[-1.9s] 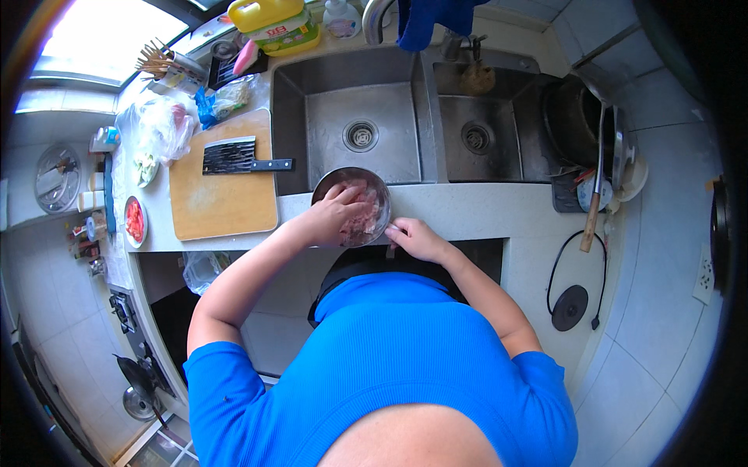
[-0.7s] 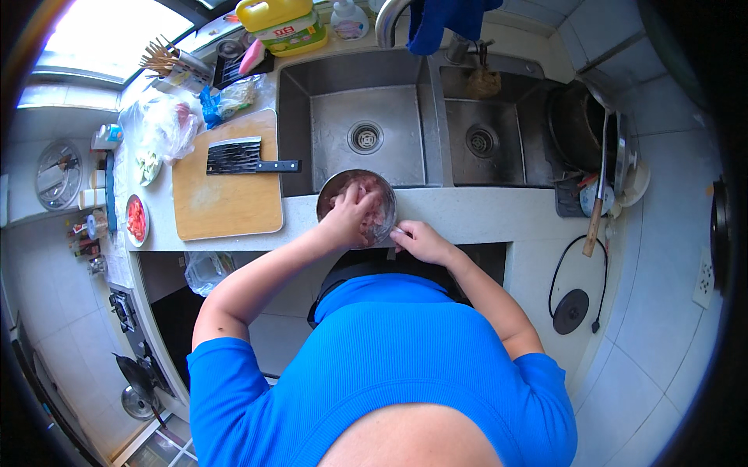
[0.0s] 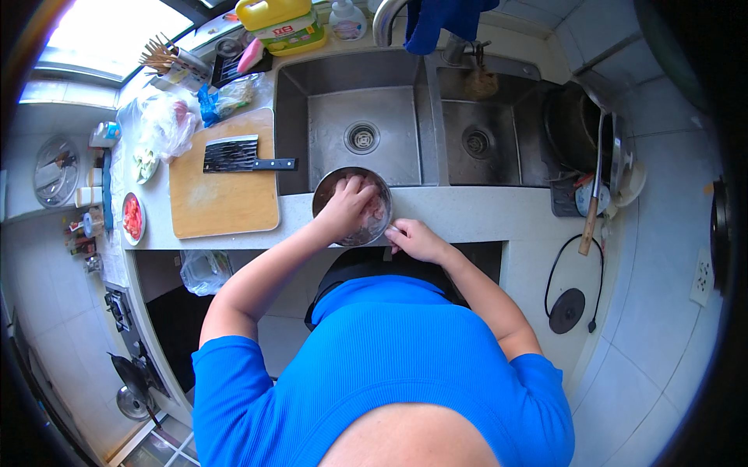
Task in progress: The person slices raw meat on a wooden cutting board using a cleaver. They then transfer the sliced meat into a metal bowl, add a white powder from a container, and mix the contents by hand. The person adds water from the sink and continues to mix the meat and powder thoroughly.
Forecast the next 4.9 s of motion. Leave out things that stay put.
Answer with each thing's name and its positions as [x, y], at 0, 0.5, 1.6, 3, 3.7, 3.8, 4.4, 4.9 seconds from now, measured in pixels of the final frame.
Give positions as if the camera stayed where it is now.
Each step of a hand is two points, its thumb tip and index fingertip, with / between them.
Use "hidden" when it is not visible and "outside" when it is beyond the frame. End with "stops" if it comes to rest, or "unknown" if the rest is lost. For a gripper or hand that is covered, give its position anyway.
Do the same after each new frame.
left hand: [364, 215]/[376, 188] [357, 220]/[365, 187] [344, 234]/[378, 211] [366, 222]/[370, 207] [355, 222]/[364, 200] [357, 216]/[361, 194] [365, 227]/[371, 200] [349, 229]/[363, 208]

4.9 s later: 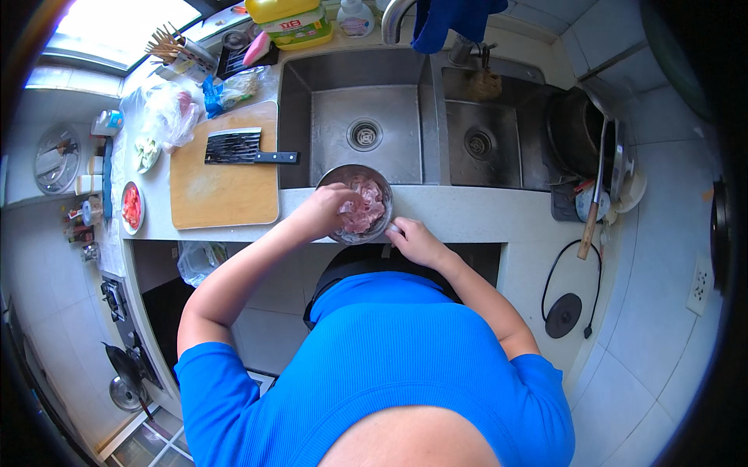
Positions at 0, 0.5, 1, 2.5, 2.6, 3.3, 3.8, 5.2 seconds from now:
left hand: [348, 226]/[362, 206] [358, 217]/[370, 203] [359, 218]/[363, 202] [348, 207]/[351, 205] [350, 208]/[352, 205] [364, 216]/[368, 207] [375, 207]/[371, 198] [350, 211]/[353, 187]

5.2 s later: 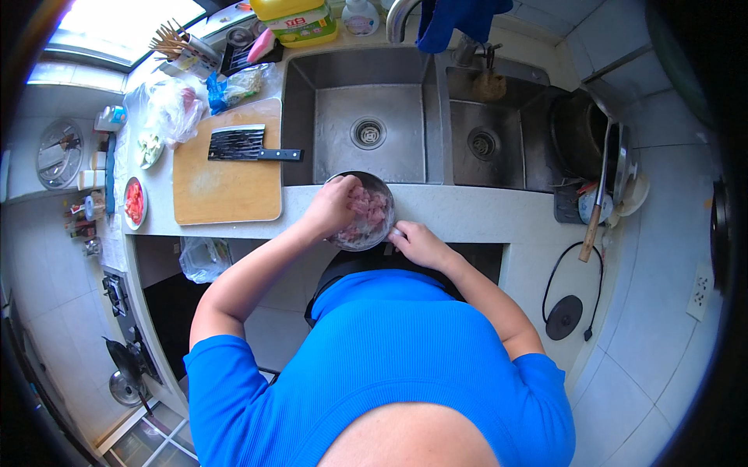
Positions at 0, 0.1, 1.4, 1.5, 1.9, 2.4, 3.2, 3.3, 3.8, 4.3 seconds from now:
metal bowl: [358, 211] [359, 211] [355, 212] [357, 212] [355, 211] [356, 211] [355, 209] [357, 210] [359, 205] [304, 251]
sliced raw meat: [366, 208] [364, 206] [368, 211] [368, 208] [366, 209] [368, 213] [364, 209] [363, 208] [370, 201] [316, 240]
left hand: [354, 209]/[358, 184] [351, 214]/[360, 183] [356, 208]/[364, 184] [357, 207]/[359, 178] [345, 222]/[359, 186] [353, 215]/[359, 196] [357, 217]/[369, 193] [363, 216]/[363, 189] [368, 218]/[372, 209] [311, 251]/[309, 240]
right hand: [389, 234]/[395, 237] [389, 235]/[395, 237] [389, 236]/[396, 237] [390, 234]/[395, 236] [389, 234]/[395, 235] [389, 234]/[395, 238] [387, 236]/[393, 238] [388, 237]/[395, 239] [392, 230]/[394, 229] [342, 271]/[346, 271]

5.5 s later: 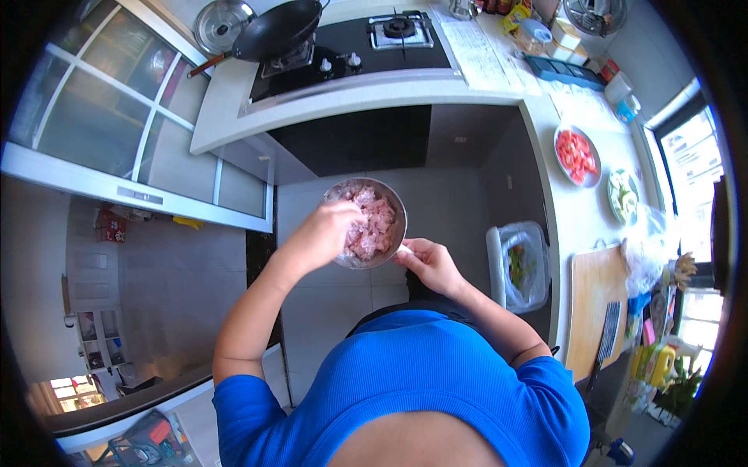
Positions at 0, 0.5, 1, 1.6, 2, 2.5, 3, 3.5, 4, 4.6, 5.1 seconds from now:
metal bowl: [363, 223] [404, 109] [460, 58] [462, 48] stops
sliced raw meat: [369, 223] [415, 101] [461, 59] [465, 50] [467, 53] [470, 52] [464, 50] [470, 52] [469, 51] [469, 45] [469, 52]
left hand: [346, 222]/[359, 219] [399, 103]/[406, 99] [436, 32]/[441, 32] [442, 44]/[446, 47] [458, 47]/[461, 50] [470, 56]/[473, 46] [456, 52]/[469, 53] [466, 51]/[469, 46] [465, 50]/[475, 45] [461, 43]/[467, 40] [465, 49]/[469, 48]
right hand: [398, 253]/[394, 250] [431, 135]/[425, 136] [473, 77]/[467, 83] [478, 63]/[477, 70] [479, 64]/[479, 70] stops

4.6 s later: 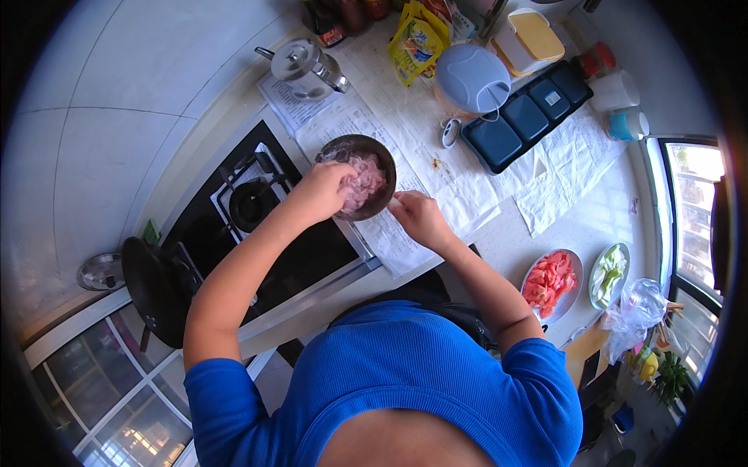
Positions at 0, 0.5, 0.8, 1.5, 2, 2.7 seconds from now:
sliced raw meat: [362, 181] [367, 180] [366, 173] [357, 168] [351, 170] [366, 167]
left hand: [348, 185]/[354, 168] [358, 179]/[364, 167] [360, 196]/[368, 192] [365, 192]/[371, 188] [375, 186]/[378, 173] [350, 159]/[356, 153]

